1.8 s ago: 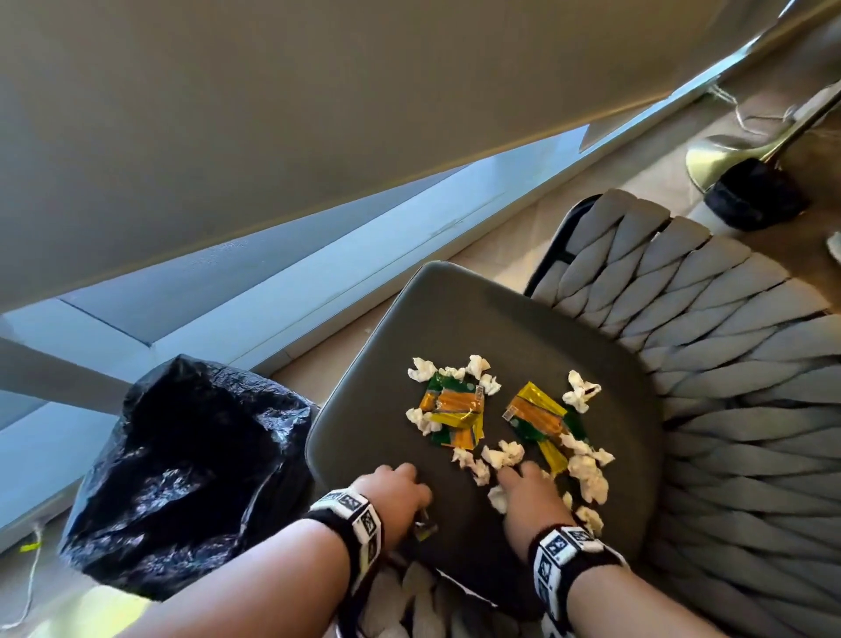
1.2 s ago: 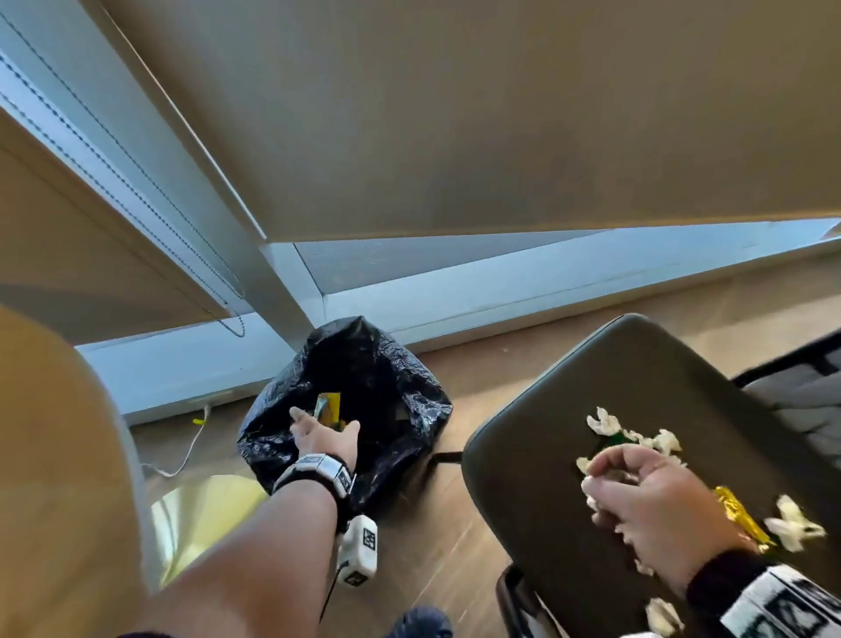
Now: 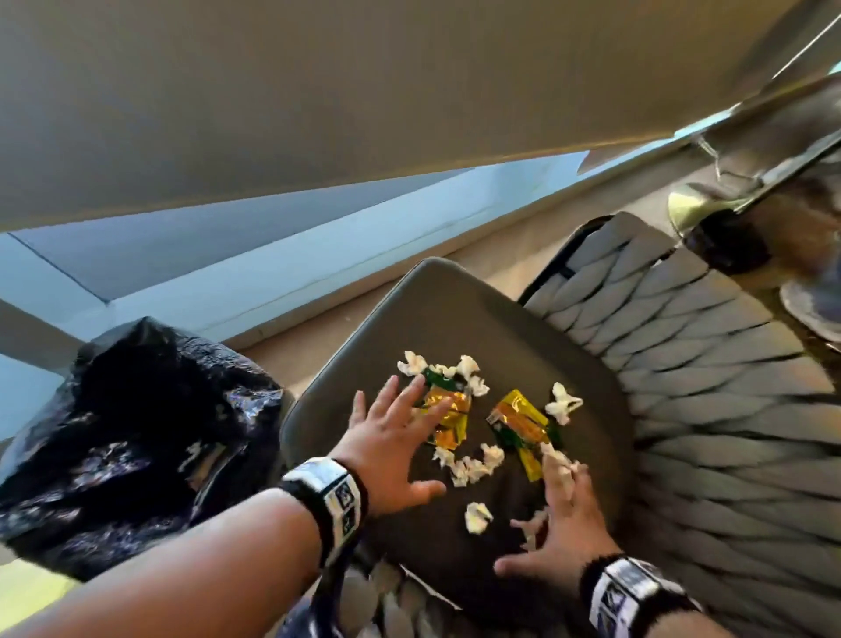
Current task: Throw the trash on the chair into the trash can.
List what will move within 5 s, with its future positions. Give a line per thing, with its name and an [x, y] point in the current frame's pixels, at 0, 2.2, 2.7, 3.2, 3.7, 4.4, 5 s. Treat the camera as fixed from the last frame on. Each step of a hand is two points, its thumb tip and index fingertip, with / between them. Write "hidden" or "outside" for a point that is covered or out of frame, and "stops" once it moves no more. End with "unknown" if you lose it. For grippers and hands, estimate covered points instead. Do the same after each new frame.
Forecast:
narrow yellow wrapper: [530, 459] [530, 459] [530, 459] [530, 459] [530, 459] [530, 459] [560, 448]
handful of crumpled white tissues: [469, 464] [126, 424] hidden hidden hidden hidden hidden
crumpled white tissue clump: [468, 374] [468, 374] [468, 374] [468, 374] [468, 374] [467, 365] [416, 381]
left hand: [440, 487]/[449, 397] [119, 425]/[141, 419] [254, 386]/[255, 380] [475, 469]/[502, 412] [480, 462]/[495, 450] [487, 421]/[490, 369] [419, 386]/[411, 387]
right hand: [488, 564]/[557, 454] [128, 376]/[158, 395] [429, 374]/[428, 382] [502, 539]/[581, 502] [495, 490]/[536, 461] [544, 451]/[581, 425] [566, 464]/[563, 466]

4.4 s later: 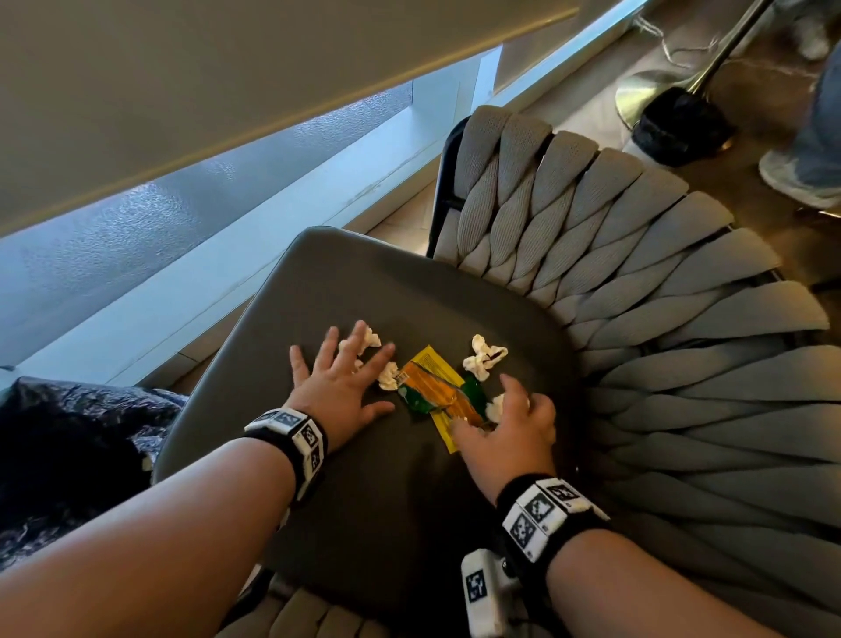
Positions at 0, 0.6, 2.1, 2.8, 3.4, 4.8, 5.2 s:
yellow-green snack wrapper: [432, 383] [432, 383] [432, 383] [432, 383] [434, 387] [62, 471] outside
narrow yellow wrapper: [453, 424] [486, 412] outside hidden hidden hidden hidden
crumpled white tissue clump: [364, 342] [303, 377] hidden hidden hidden hidden hidden
twisted white tissue: [484, 357] [484, 357] [484, 357] [484, 357] [469, 377] [254, 349] [100, 439]
left hand: [394, 402]/[388, 340] [294, 384]/[291, 387] outside/[25, 466] [160, 377]/[143, 340] [423, 433]/[443, 410] [68, 497]/[74, 501] [5, 542]/[32, 568]
right hand: [456, 423]/[503, 380] [495, 428]/[494, 431] outside/[81, 430] [419, 337]/[460, 327] [468, 390]/[459, 377] [240, 369]/[226, 361] [87, 466]/[82, 469]

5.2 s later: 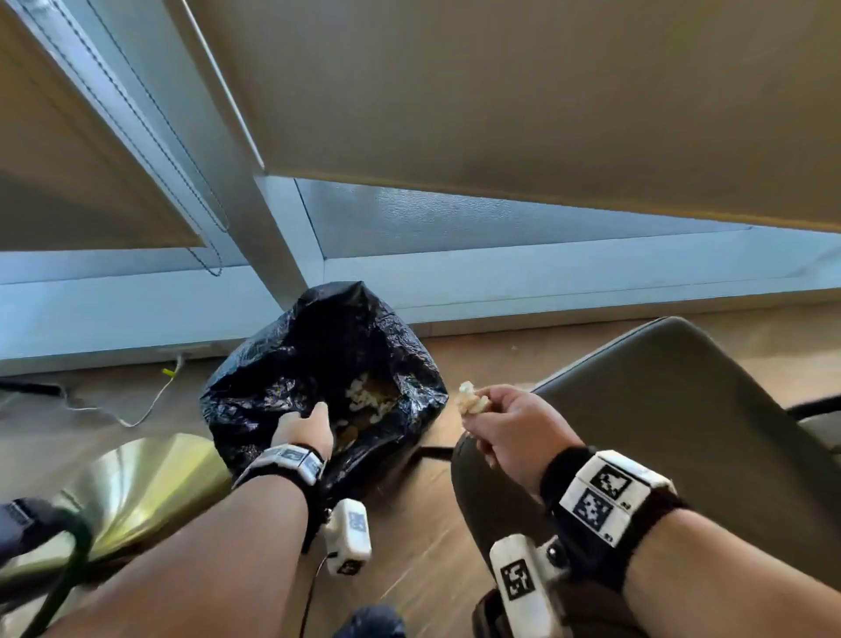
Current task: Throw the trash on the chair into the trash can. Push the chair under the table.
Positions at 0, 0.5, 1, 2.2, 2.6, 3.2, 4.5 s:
gray woven-back chair: [683, 441] [683, 441] [683, 441] outside outside outside outside
yellow-green snack wrapper: [357, 409] [284, 435] hidden hidden hidden hidden hidden
left hand: [321, 402]/[311, 429] [404, 380]/[409, 402] [378, 403]/[350, 372] unknown
right hand: [464, 417]/[460, 417] [400, 434]/[403, 373] [525, 410]/[523, 393] outside outside unknown

